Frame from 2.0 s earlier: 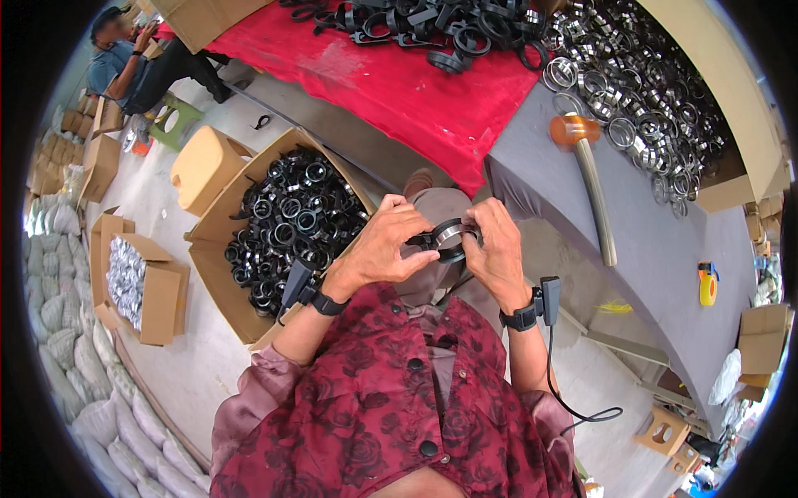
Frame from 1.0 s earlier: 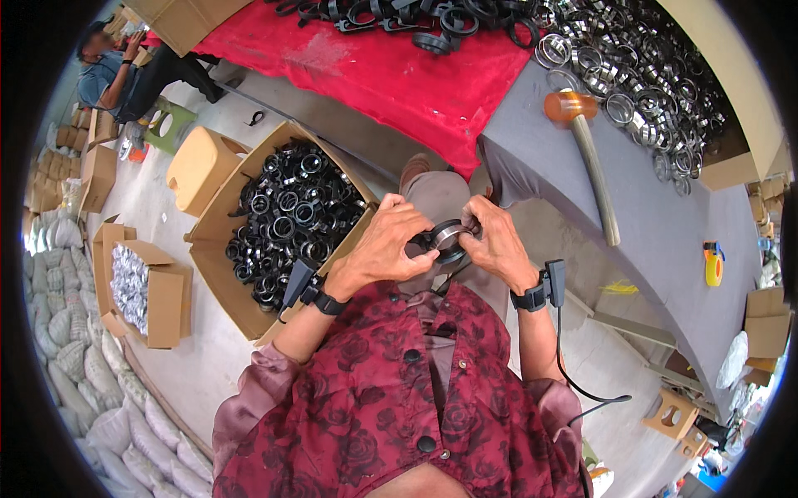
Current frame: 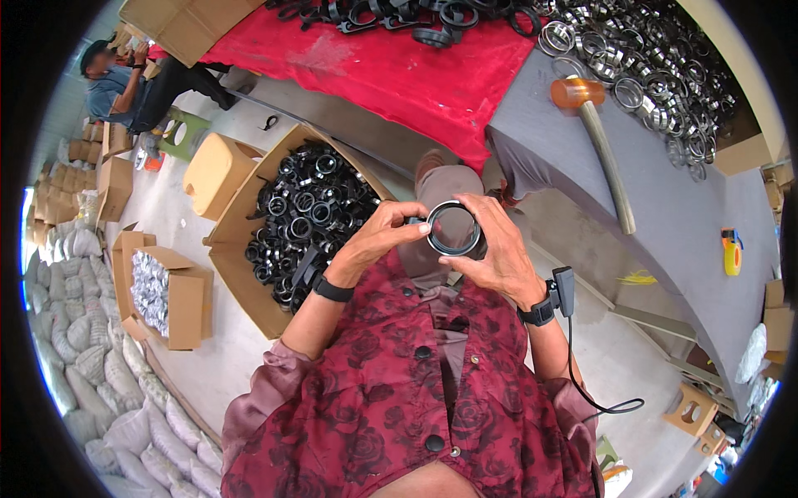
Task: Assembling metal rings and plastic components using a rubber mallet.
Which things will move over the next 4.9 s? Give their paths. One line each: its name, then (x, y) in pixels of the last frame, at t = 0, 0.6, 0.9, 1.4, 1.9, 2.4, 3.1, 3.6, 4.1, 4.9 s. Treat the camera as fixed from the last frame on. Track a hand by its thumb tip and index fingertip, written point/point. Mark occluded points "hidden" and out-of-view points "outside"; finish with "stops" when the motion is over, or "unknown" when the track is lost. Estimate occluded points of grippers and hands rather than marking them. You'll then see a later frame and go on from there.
orange rubber mallet: (597, 134) (597, 134) (597, 134) (597, 134) (597, 134) (597, 134) (597, 134) (598, 138) (577, 125) (498, 97)
black plastic clamp with metal ring: (453, 229) (442, 235) (440, 234) (444, 230) (445, 228) (447, 218) (454, 200) (470, 115) stops
left hand: (427, 229)/(434, 231) (412, 224)/(430, 226) (405, 222)/(428, 221) (411, 216)/(428, 221) (422, 224)/(432, 222) (426, 220)/(430, 217) (432, 207)/(436, 202) (449, 135)/(443, 127) (459, 136)/(450, 126) (460, 140)/(447, 136)
right hand: (448, 262)/(460, 195) (438, 262)/(452, 197) (436, 263)/(452, 196) (437, 259)/(457, 193) (439, 256)/(458, 194) (442, 247)/(469, 181) (465, 214)/(472, 178) (595, 167)/(616, 139) (573, 186)/(583, 142) (533, 173)/(524, 105)

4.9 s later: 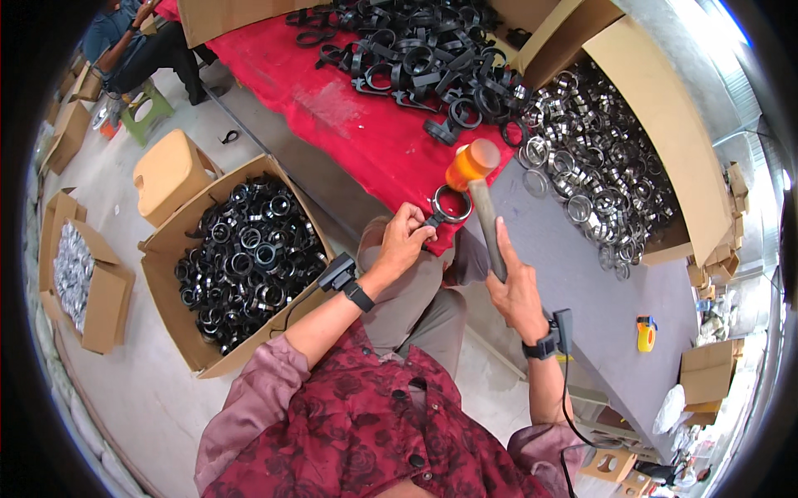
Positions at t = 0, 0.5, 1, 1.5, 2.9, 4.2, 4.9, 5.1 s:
orange rubber mallet: (483, 205) (487, 252) (519, 192) (471, 202) (537, 229) (555, 258) stops
black plastic clamp with metal ring: (450, 204) (450, 203) (448, 202) (452, 205) (317, 206) hidden hidden hidden
black plastic ring clamp: (440, 132) (440, 132) (440, 132) (440, 132) (440, 132) (441, 169) (477, 208) (473, 219)
shiny metal ring: (536, 182) (536, 182) (536, 182) (536, 182) (536, 182) (527, 188) (501, 206) (498, 224)
thin shiny metal ring: hidden hidden hidden hidden hidden (521, 189) (502, 211) (504, 229)
left hand: (431, 228)/(421, 221) (432, 226)/(422, 222) (428, 225)/(420, 219) (433, 230)/(427, 219) (310, 236)/(303, 232) (421, 164)/(429, 163) (489, 229)/(479, 204) (489, 232)/(475, 206)
right hand: (494, 274)/(503, 219) (501, 307)/(537, 280) (526, 258)/(568, 220) (497, 277)/(496, 218) (528, 286)/(549, 243) (524, 193)/(525, 189) (512, 211)/(513, 198) (518, 227)/(512, 218)

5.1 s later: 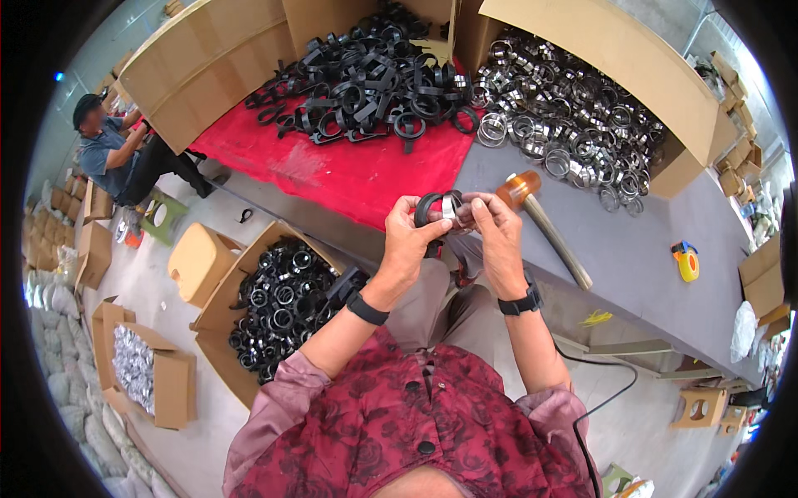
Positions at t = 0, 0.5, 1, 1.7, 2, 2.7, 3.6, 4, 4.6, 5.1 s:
black plastic ring clamp: (429, 214) (409, 239) (407, 254) (411, 294) (417, 320) (415, 314) (401, 316) (409, 307) (412, 305) (414, 302)
shiny metal ring: (449, 210) (429, 241) (426, 255) (445, 275) (417, 319) (414, 312) (400, 316) (409, 307) (412, 305) (414, 301)
thin shiny metal ring: (466, 212) (481, 211) (473, 151) stops
left hand: (449, 220)/(430, 202) (422, 242)/(409, 223) (407, 257)/(399, 239) (404, 275)/(413, 277) (400, 295)/(419, 300) (394, 323)/(405, 304) (389, 324)/(401, 290) (396, 321)/(402, 289) (395, 320)/(398, 300) (390, 305)/(399, 297)
right hand: (471, 205)/(464, 199) (485, 240)/(485, 222) (437, 285)/(436, 219) (454, 300)/(450, 243) (417, 349)/(421, 294) (411, 337)/(424, 287) (394, 338)/(406, 290) (394, 329)/(421, 280) (393, 330)/(424, 278) (394, 327)/(429, 274)

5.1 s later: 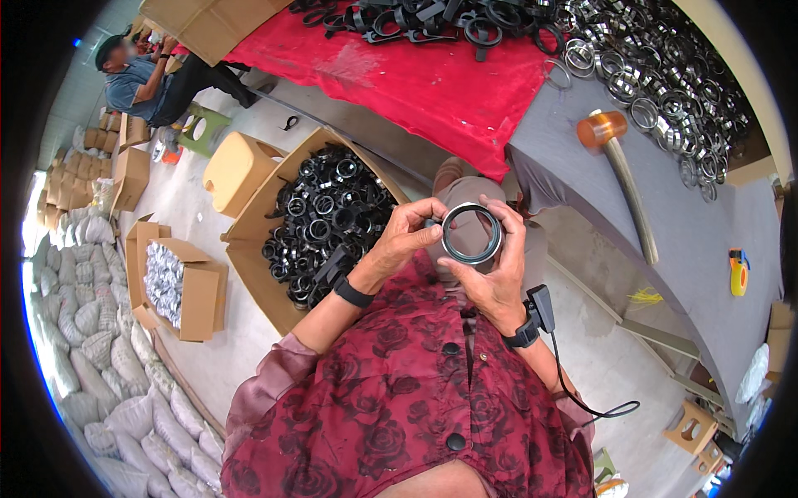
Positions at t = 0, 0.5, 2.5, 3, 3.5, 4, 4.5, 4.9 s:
orange rubber mallet: (621, 169) (621, 169) (599, 131) (626, 69) (518, 122) (560, 130) (567, 186) (631, 174)
black plastic ring clamp: (471, 234) (473, 232) (498, 132) (501, 128) (506, 131) (500, 130) (497, 130) (348, 214)
shiny metal ring: (471, 234) (473, 232) (499, 131) (503, 128) (507, 131) (501, 130) (498, 129) (349, 211)
left hand: (442, 233)/(452, 223) (442, 227)/(451, 220) (479, 161)/(470, 153) (484, 158)/(475, 150) (491, 160)/(480, 153) (486, 162)/(476, 154) (480, 161)/(471, 151) (354, 220)/(343, 207)
right hand: (441, 260)/(493, 204) (443, 260)/(494, 203) (587, 208)/(609, 156) (578, 157)/(618, 83) (553, 185)/(541, 120) (575, 188)/(581, 125) (562, 240)/(588, 193) (619, 170)/(628, 143)

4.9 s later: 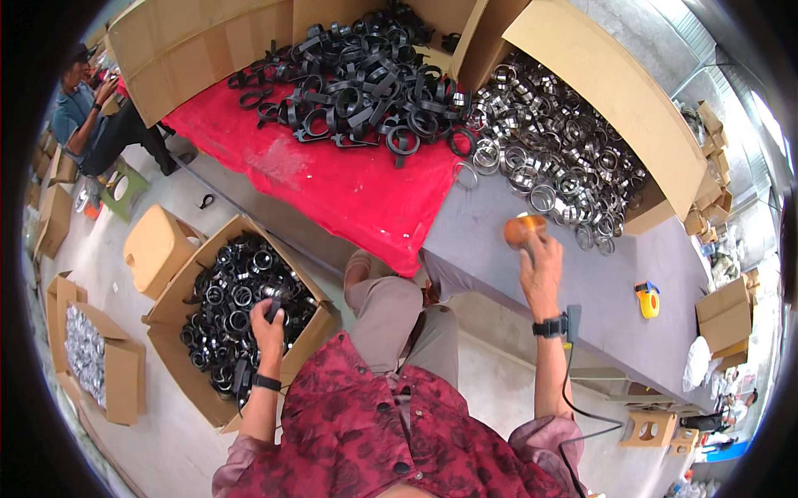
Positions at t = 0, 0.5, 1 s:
thin shiny metal ring: (465, 176) (468, 187) (423, 280)
left hand: (279, 313)/(268, 301) (336, 306)/(336, 294) (403, 281)/(405, 268)
right hand: (523, 255)/(530, 232) (466, 211)/(466, 195) (451, 290)/(450, 279)

